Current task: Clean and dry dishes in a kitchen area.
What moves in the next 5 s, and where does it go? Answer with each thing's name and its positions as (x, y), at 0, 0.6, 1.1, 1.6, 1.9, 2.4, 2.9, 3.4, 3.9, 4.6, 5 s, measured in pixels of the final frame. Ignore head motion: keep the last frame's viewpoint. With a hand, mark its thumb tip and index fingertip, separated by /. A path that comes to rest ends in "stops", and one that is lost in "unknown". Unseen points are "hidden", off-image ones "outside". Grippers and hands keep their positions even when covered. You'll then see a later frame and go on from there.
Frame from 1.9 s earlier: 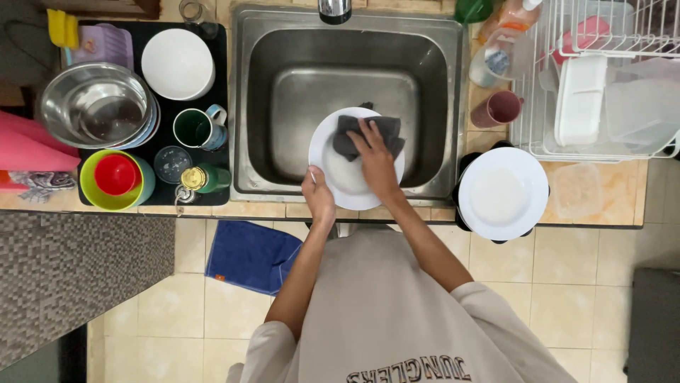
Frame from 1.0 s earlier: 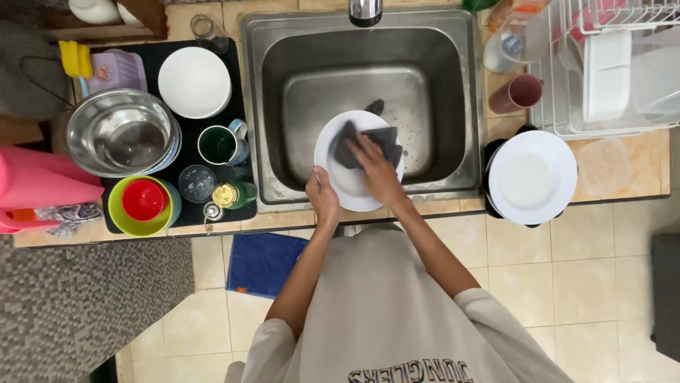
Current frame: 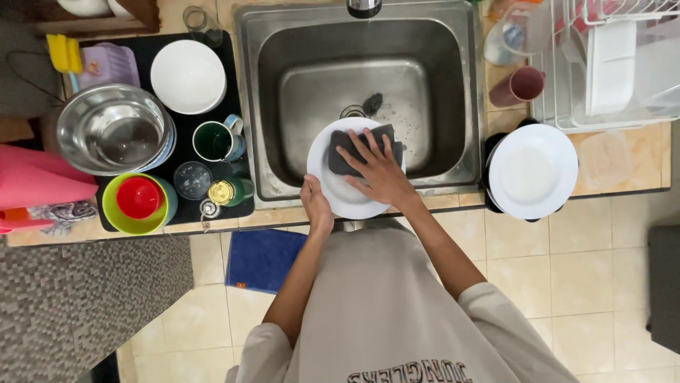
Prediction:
white round plate: (356, 168) (358, 160) (366, 161) (379, 159) (390, 166) (372, 166) (365, 162) (373, 158) (366, 155) (356, 160) (359, 168)
dark gray cloth: (361, 150) (367, 178) (401, 181) (377, 164) (408, 151) (419, 154) (407, 162) (407, 192) (391, 210) (352, 153) (349, 156)
left hand: (307, 172)/(322, 169) (310, 170)/(329, 174) (314, 172)/(333, 169) (323, 161)/(343, 162) (334, 168)/(354, 165) (318, 170)/(339, 170) (314, 163)/(334, 163) (364, 177)/(384, 162) (316, 161)/(333, 154) (307, 164)/(333, 157) (303, 161)/(332, 156)
right hand: (345, 181)/(336, 153) (364, 193)/(347, 177) (396, 199)/(379, 187) (366, 187)/(352, 167) (390, 166)/(383, 147) (409, 169)/(395, 158) (403, 179)/(388, 164) (426, 145)/(399, 146) (409, 164)/(394, 162) (344, 180)/(329, 158) (339, 178)/(326, 161)

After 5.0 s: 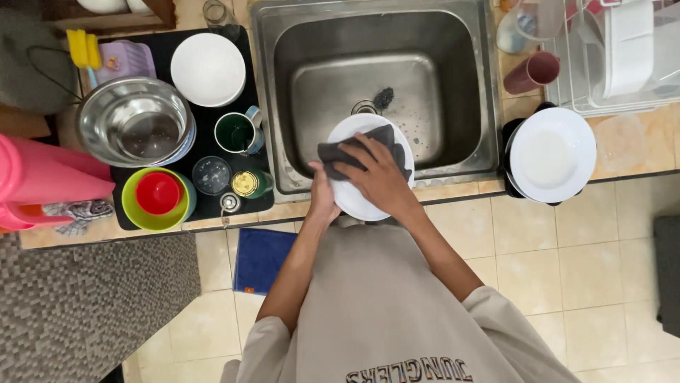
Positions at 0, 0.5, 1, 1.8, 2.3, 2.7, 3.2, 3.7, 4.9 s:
white round plate: (369, 167) (370, 163) (378, 150) (392, 153) (379, 156) (403, 161) (388, 161) (367, 156) (384, 159)
dark gray cloth: (362, 154) (397, 161) (419, 141) (438, 155) (435, 162) (444, 113) (419, 176) (427, 153) (424, 211)
left hand: (314, 162)/(342, 156) (325, 155)/(349, 152) (331, 151)/(354, 146) (343, 169)/(362, 153) (339, 174)/(352, 159) (359, 176)/(371, 163) (341, 174)/(358, 162) (322, 170)/(335, 159) (338, 157)/(345, 154)
right hand: (353, 177)/(340, 160) (385, 186)/(381, 165) (402, 172)/(398, 152) (427, 167)/(429, 145) (428, 171)/(435, 151) (445, 129)/(451, 107) (422, 198)/(408, 186) (424, 159)/(429, 140) (431, 160)/(421, 157)

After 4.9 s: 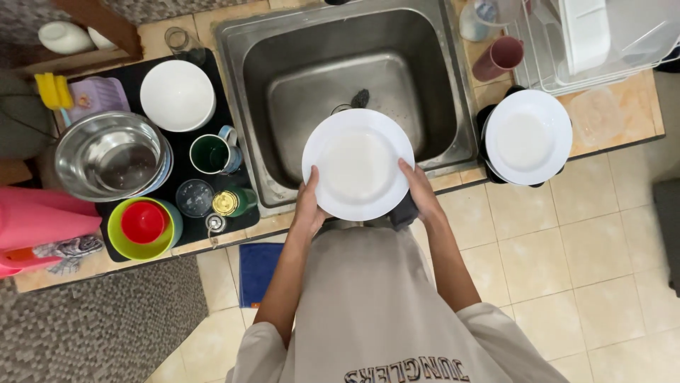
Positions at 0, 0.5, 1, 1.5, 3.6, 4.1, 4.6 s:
white round plate: (358, 164) (350, 158) (361, 169) (347, 172) outside outside outside
dark gray cloth: (404, 211) (349, 153) (370, 157) (382, 143) (477, 214) (488, 222) (497, 218)
left hand: (312, 167)/(321, 164) (301, 173)/(318, 166) (318, 177)/(333, 176) (305, 181)/(321, 179) outside unknown
right hand: (403, 160)/(396, 158) (332, 172)/(321, 151) (363, 167)/(353, 144) (383, 155)/(364, 140) (493, 206)/(482, 190) (505, 213)/(493, 198) (516, 210)/(502, 195)

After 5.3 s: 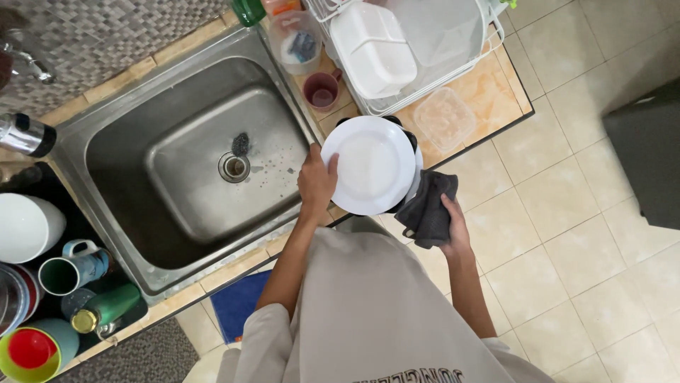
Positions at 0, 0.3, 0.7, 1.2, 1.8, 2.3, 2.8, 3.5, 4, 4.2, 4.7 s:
white round plate: (368, 165) (361, 164) (347, 156) (197, 175) (213, 198) (212, 206) (197, 212) (204, 217) (191, 216) (221, 208) (226, 199)
dark gray cloth: (428, 207) (431, 213) (434, 210) (427, 182) (216, 163) (210, 224) (209, 232) (194, 182) (221, 230) (221, 178) (198, 223)
left hand: (336, 154)/(319, 150) (324, 144)/(321, 142) (300, 148)/(305, 144) (187, 182)/(184, 175) (194, 214)/(193, 204) (184, 230)/(189, 217) (172, 226)/(182, 212) (174, 227)/(186, 212) (167, 232)/(180, 220) (190, 224)/(203, 211) (185, 224)/(206, 207)
right hand: (444, 196)/(439, 186) (448, 200)/(440, 191) (453, 198)/(441, 193) (445, 173)/(421, 156) (230, 181)/(216, 159) (227, 233)/(198, 227) (212, 238)/(207, 224) (212, 199)/(177, 187) (229, 233)/(221, 218) (218, 193)/(216, 176) (220, 231)/(190, 215)

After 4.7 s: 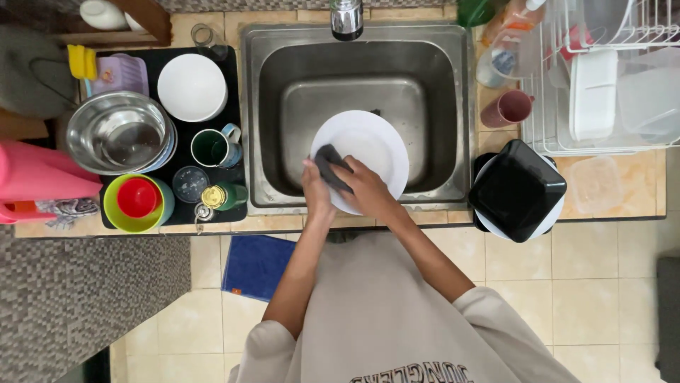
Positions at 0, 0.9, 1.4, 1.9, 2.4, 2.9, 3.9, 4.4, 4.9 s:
white round plate: (359, 162) (362, 167) (373, 167) (381, 168) (368, 172) (364, 180) (334, 155) (350, 176) (325, 173)
dark gray cloth: (334, 169) (360, 195) (399, 184) (416, 218) (424, 140) (353, 153) (367, 167) (306, 165) (340, 162)
left hand: (304, 161)/(323, 156) (316, 173)/(330, 168) (353, 196)/(371, 174) (325, 188)/(339, 176) (320, 188)/(343, 173) (325, 184)/(350, 181) (278, 163)/(304, 149) (306, 178)/(321, 175) (272, 178)/(298, 165)
right hand: (345, 187)/(333, 159) (360, 206)/(358, 195) (422, 148)/(399, 149) (423, 167)/(404, 165) (420, 153)/(431, 135) (356, 175)/(352, 156) (366, 183)/(356, 166) (300, 174)/(298, 161) (339, 168)/(345, 154)

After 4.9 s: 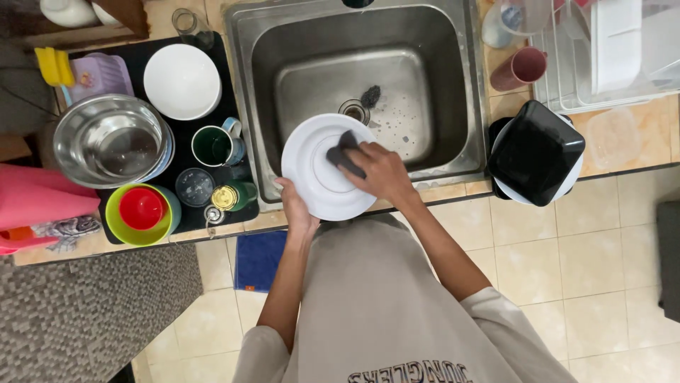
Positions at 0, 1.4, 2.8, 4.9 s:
white round plate: (330, 167) (338, 159) (366, 162) hidden
dark gray cloth: (347, 154) (374, 127) (416, 204) (511, 231)
left hand: (277, 177)/(302, 161) (286, 171)/(310, 154) (315, 168)/(331, 165) unknown
right hand: (347, 161)/(352, 146) (363, 145)/(370, 125) (424, 155)/(416, 154) (516, 222)/(513, 208)

